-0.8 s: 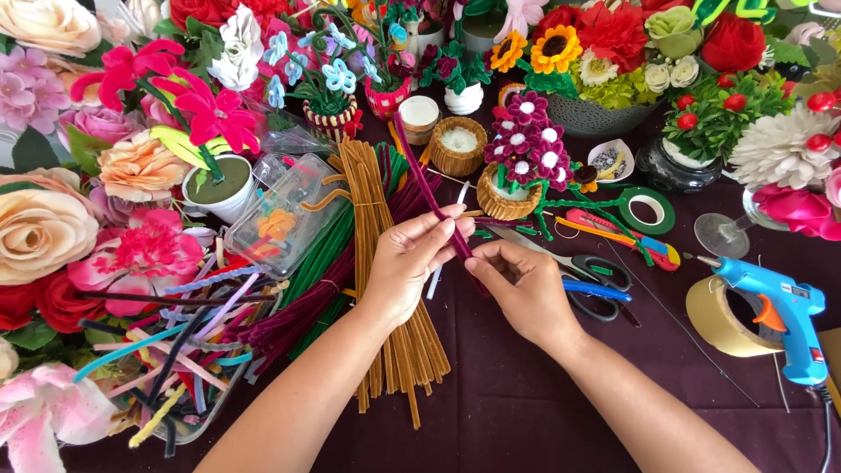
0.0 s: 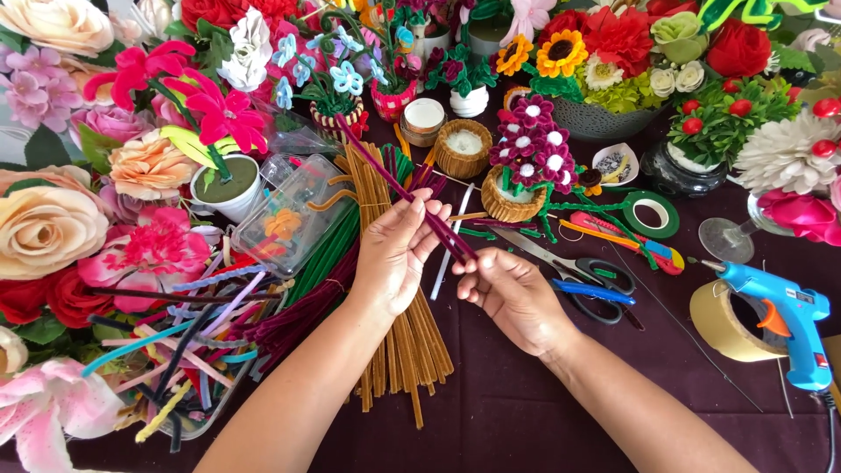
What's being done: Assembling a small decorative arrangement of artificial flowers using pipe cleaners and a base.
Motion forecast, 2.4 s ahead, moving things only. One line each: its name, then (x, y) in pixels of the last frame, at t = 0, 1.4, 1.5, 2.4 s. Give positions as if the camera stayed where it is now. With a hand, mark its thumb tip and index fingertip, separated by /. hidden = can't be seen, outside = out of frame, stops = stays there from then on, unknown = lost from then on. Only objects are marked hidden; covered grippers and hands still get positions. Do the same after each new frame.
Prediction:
dark magenta pipe cleaner: (409, 196) (409, 194) (410, 194) (436, 228)
left hand: (423, 208)/(428, 191) (429, 211)/(437, 195) (430, 212)/(438, 196) (439, 225)/(449, 213)
right hand: (483, 255)/(468, 267) (467, 275)/(455, 275) (467, 271)/(457, 275) (484, 255)/(470, 237)

